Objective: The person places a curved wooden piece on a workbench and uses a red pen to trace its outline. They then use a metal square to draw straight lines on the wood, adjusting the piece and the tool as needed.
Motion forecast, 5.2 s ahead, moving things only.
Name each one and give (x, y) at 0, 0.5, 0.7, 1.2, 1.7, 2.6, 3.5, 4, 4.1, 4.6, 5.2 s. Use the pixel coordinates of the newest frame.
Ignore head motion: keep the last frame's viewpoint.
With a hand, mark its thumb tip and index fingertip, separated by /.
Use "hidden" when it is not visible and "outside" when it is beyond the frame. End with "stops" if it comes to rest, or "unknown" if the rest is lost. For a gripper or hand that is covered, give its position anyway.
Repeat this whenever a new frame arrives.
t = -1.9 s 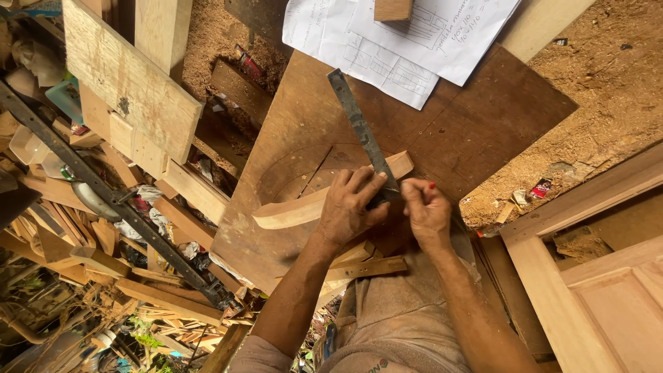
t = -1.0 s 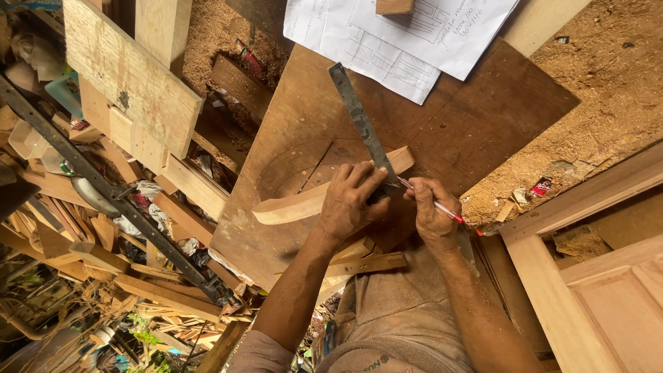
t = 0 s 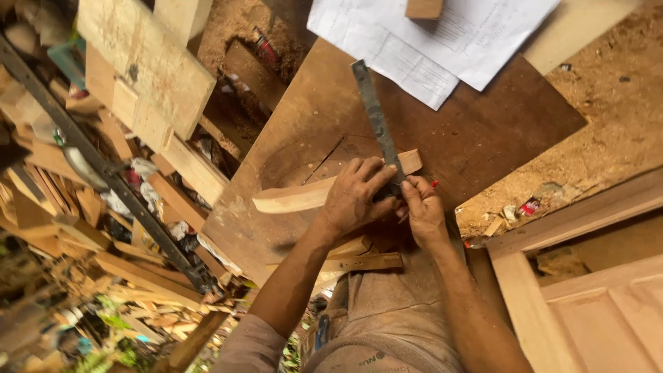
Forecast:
curved wooden piece: (329, 191) (300, 162) (298, 152) (295, 160) (298, 161) (301, 160) (299, 163) (301, 156) (300, 154) (303, 143) (306, 126)
metal try square: (382, 133) (470, 133) (447, 142) (388, 172) (389, 165) (386, 181) (395, 168) (393, 161) (393, 158) (395, 156) (394, 148)
red pen: (432, 186) (527, 189) (508, 185) (442, 187) (459, 176) (432, 196) (452, 185) (453, 174) stops
left hand: (396, 199)/(395, 169) (362, 150)/(345, 139) (360, 139)/(341, 127) (366, 162)/(330, 141) (385, 163)/(337, 137) (378, 169)/(341, 141) (392, 163)/(347, 134) (390, 158)/(343, 130) (389, 157)/(342, 129) (388, 152)/(344, 121) (382, 138)/(348, 113)
right hand: (406, 183)/(398, 186) (493, 186)/(491, 179) (478, 186)/(475, 181) (425, 194)/(423, 190) (439, 181)/(436, 180) (419, 205)/(416, 198) (434, 193)/(431, 188) (435, 183)/(434, 179) (435, 183)/(434, 178) (439, 177)/(436, 171) (439, 179)/(436, 175)

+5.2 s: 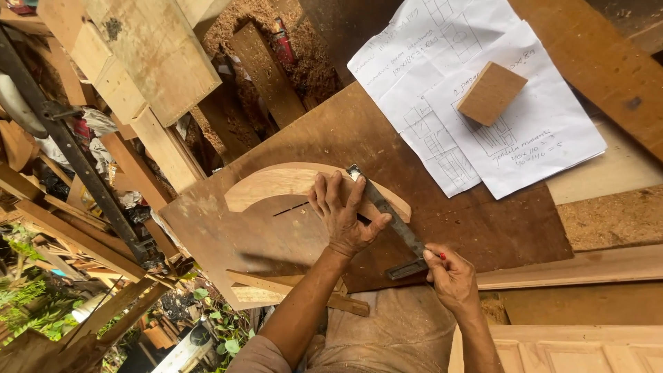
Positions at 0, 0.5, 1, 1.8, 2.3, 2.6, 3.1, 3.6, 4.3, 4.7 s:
curved wooden piece: (315, 178) (311, 181) (300, 192) (301, 199) (304, 205) (306, 204) (303, 201) (303, 203) (305, 201) (312, 188)
metal try square: (396, 220) (396, 221) (391, 222) (394, 233) (396, 236) (394, 232) (391, 231) (395, 239) (395, 234) (395, 225)
red pen: (440, 256) (444, 258) (445, 257) (443, 269) (440, 267) (436, 260) (423, 263) (446, 278) (449, 271) (449, 268)
right hand: (427, 256)/(424, 248) (427, 255)/(425, 248) (424, 257)/(422, 249) (421, 267)/(422, 258) (417, 270)/(420, 260) (415, 264)/(418, 255) (413, 267)/(414, 259) (421, 277)/(421, 269) (427, 269)/(425, 264) (429, 259)/(425, 258)

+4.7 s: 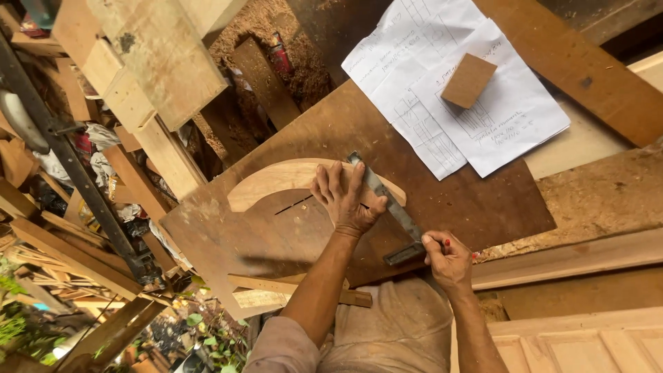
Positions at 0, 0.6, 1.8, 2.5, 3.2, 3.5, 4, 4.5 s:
metal try square: (393, 205) (391, 197) (377, 211) (381, 209) stops
red pen: (445, 243) (450, 243) (416, 225) (426, 235) (410, 222) (410, 219) (424, 229) (434, 232)
right hand: (426, 237)/(422, 236) (429, 237)/(427, 235) (402, 214)/(405, 207) (411, 222)/(409, 221) (394, 211)/(395, 206) (392, 207)/(392, 202) (407, 218)/(407, 215) (417, 219)/(414, 216)

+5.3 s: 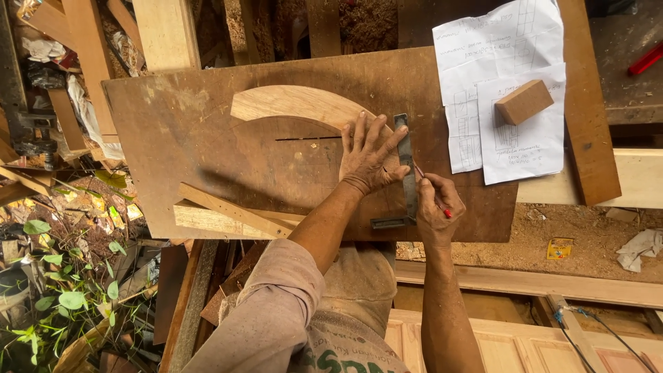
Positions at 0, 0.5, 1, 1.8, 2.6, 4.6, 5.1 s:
curved wooden piece: (331, 108) (326, 106) (325, 94) (345, 96) (353, 100) (362, 107) (359, 108)
metal try square: (407, 172) (434, 177) (399, 175) (493, 132) (457, 151) stops
red pen: (438, 201) (441, 202) (422, 207) (538, 159) (419, 195) (419, 194) (414, 200)
left hand: (409, 170)/(404, 129) (423, 175)/(413, 128) (405, 170)/(404, 126) (208, 258)/(198, 257) (241, 169)/(217, 166) unknown
right hand: (425, 179)/(425, 175) (436, 187)/(428, 186) (411, 204)/(408, 203) (530, 162)/(545, 155) (400, 204)/(420, 195) (403, 198)/(410, 189) (398, 200)/(406, 191)

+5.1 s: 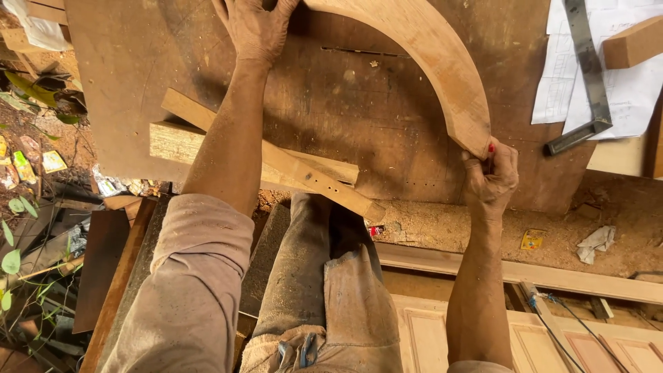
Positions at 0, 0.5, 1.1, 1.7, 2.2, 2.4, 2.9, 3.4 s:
red pen: (491, 152) (493, 151) (512, 154) (506, 154) stops
right hand: (468, 152)/(483, 141) (468, 154)/(483, 144) (488, 153)/(493, 139) (482, 153)/(486, 140) (473, 156)/(482, 140) stops

